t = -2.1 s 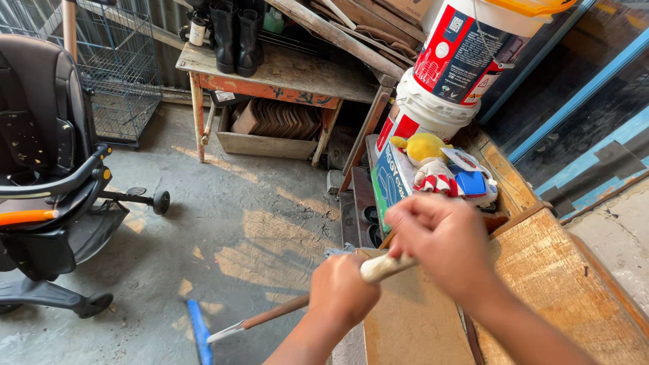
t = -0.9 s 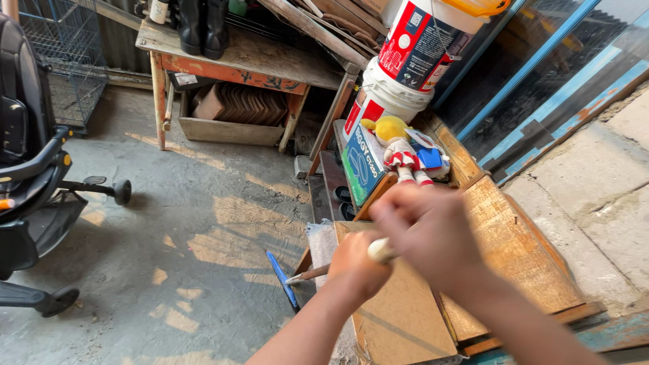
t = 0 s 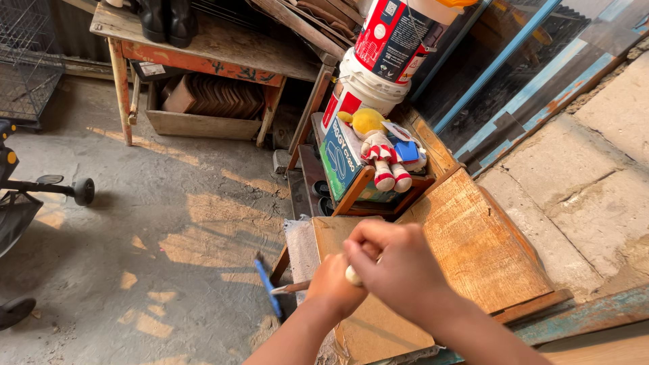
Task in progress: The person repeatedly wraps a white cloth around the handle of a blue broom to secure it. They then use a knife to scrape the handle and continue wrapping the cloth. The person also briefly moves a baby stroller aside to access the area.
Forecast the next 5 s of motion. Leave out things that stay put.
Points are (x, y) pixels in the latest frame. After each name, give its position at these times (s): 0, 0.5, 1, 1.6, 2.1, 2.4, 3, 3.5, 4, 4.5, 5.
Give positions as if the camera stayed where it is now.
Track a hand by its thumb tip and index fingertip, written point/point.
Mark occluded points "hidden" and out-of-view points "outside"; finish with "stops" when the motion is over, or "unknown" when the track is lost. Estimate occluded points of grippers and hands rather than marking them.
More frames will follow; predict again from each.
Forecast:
blue broom with wooden handle: (302, 286) (263, 271) (212, 297) (178, 219) (273, 90) (274, 94) (264, 162) (249, 152) (231, 131) (225, 132) (244, 149)
left hand: (373, 272)/(368, 272) (360, 250)/(356, 254) (296, 267)/(294, 273) (277, 191)/(271, 195) (305, 64)/(291, 67) (294, 47)/(280, 55) (272, 122)/(268, 133) (247, 117)/(242, 125) (232, 86)/(228, 96) (228, 86)/(224, 96) (247, 115)/(244, 123)
right hand: (349, 246)/(355, 252) (394, 181)/(392, 196) (280, 207)/(287, 222) (288, 117)/(285, 122) (273, 109)/(268, 101) (265, 124)/(269, 129) (259, 186)/(256, 188) (252, 178)/(254, 182) (237, 163)/(240, 166) (229, 162)/(233, 164) (242, 173)/(237, 172)

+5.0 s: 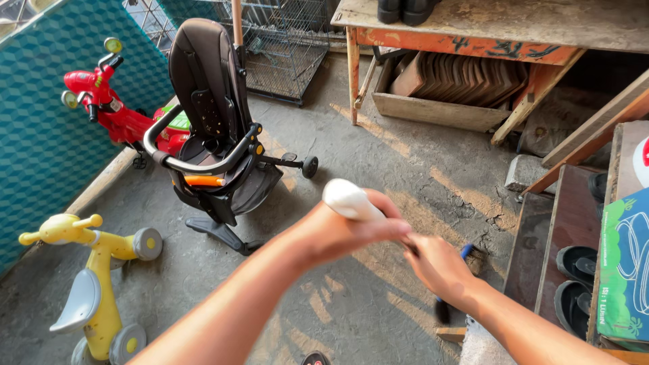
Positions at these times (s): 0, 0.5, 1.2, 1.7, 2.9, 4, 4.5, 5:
blue broom with wooden handle: (408, 243) (412, 259) (412, 264) (422, 260) (368, 207) (412, 290) (396, 211) (454, 238)
left hand: (407, 231)/(403, 232) (400, 252)/(396, 250) (410, 257)/(403, 254) (418, 251)/(412, 250) (353, 187)/(353, 183) (402, 304)/(402, 292) (449, 132)/(422, 162) (498, 269)/(488, 217)
right hand: (406, 254)/(402, 246) (414, 270)/(417, 265) (405, 266)/(404, 262) (421, 266)/(412, 260) (381, 231)/(387, 230) (418, 295)/(409, 289) (390, 217)/(399, 210) (465, 236)/(480, 225)

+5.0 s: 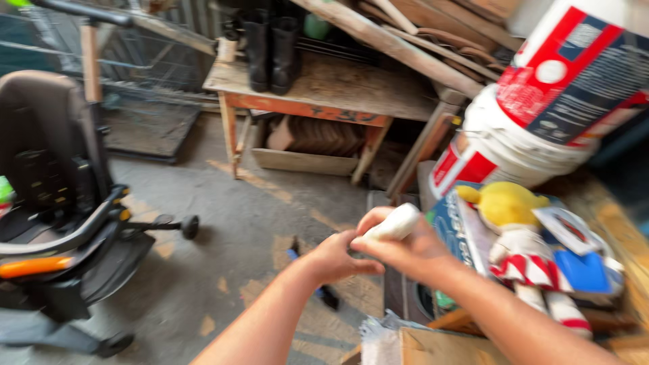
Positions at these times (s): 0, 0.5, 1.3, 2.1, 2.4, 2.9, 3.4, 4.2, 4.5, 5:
blue broom with wooden handle: (350, 253) (331, 299) (328, 342) outside outside outside outside (253, 348) (343, 208) (317, 211)
left hand: (381, 271)/(370, 236) (404, 263)/(399, 273) (399, 307)/(395, 309) outside outside outside outside (340, 315)/(345, 314) (405, 205)/(405, 198) (363, 216)/(363, 217)
right hand: (357, 247)/(365, 239) (431, 252)/(419, 249) (472, 270)/(458, 285) outside outside outside outside (382, 249)/(390, 275) (402, 172)/(413, 182) (391, 164)/(393, 176)

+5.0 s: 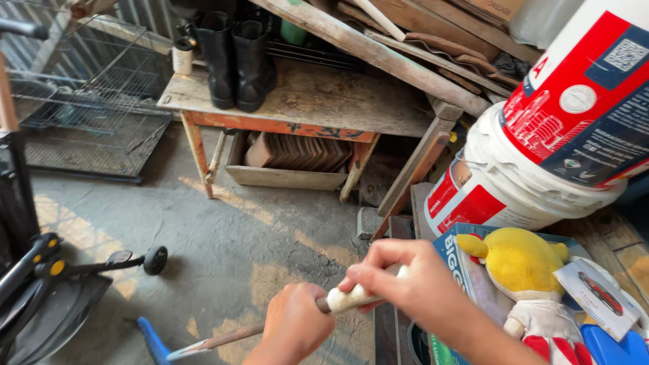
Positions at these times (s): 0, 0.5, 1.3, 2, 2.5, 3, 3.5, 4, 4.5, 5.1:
blue broom with wooden handle: (251, 331) (341, 184) (338, 150) (330, 145) (339, 139) (331, 162) (325, 160) (343, 138) (270, 153) (225, 150)
left hand: (327, 310)/(327, 308) (394, 201)/(389, 199) (390, 173)/(387, 176) (382, 160)/(380, 161) (402, 151)/(405, 151) (391, 175)/(395, 175) (381, 172)/(383, 177) (395, 156)/(395, 158) (330, 153)/(332, 157) (278, 142)/(279, 148)
right hand: (355, 271)/(358, 286) (378, 187)/(392, 193) (369, 139)/(382, 150) (376, 115)/(376, 128) (422, 75)/(424, 93) (421, 106)/(422, 119) (389, 117)/(392, 129) (378, 107)/(387, 114) (328, 88)/(337, 95) (259, 92)/(275, 91)

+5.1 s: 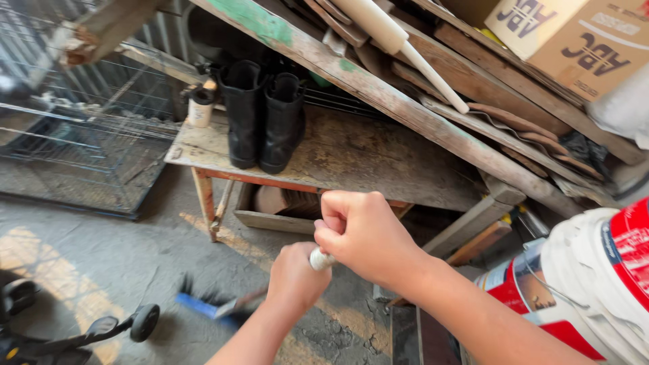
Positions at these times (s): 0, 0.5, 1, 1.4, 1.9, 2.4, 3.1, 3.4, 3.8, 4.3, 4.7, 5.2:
blue broom with wooden handle: (256, 296) outside outside outside outside outside outside outside outside outside outside outside
black baby stroller: (36, 335) (36, 335) (36, 335) (36, 335) (36, 335) (36, 335) (36, 335) (36, 335) (36, 335) (36, 335) outside outside
left hand: (324, 259)/(324, 264) (406, 313)/(399, 309) outside outside outside outside outside outside outside outside outside outside
right hand: (320, 230)/(347, 238) (462, 314)/(507, 343) outside outside outside outside outside outside (132, 270)/(131, 240) (65, 133)/(5, 98) (80, 124)/(64, 115) (74, 158)/(72, 158)

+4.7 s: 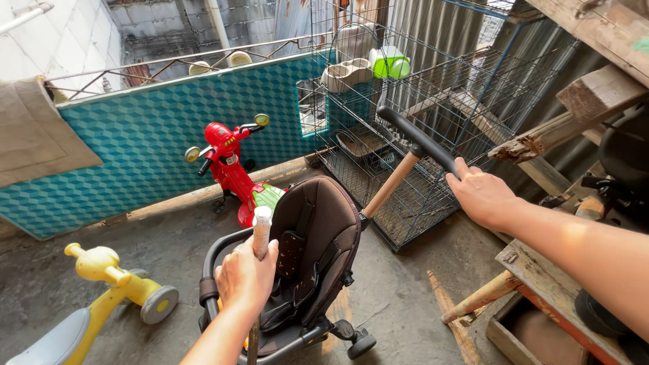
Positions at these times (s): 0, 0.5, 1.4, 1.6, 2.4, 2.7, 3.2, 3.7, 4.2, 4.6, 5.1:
blue broom with wooden handle: (255, 324) (255, 343) outside outside outside outside outside outside outside outside outside
black baby stroller: (296, 274) (288, 268) (297, 285) (306, 294) (335, 343) (353, 363) outside outside outside outside outside
left hand: (276, 243)/(264, 246) (276, 257)/(263, 259) (284, 280)/(271, 278) (291, 287)/(278, 283) outside/(277, 348) outside/(291, 355) outside outside outside outside outside
right hand: (464, 193)/(456, 180) (454, 220)/(451, 218) (476, 305)/(471, 301) (493, 346)/(487, 343) outside outside outside unknown

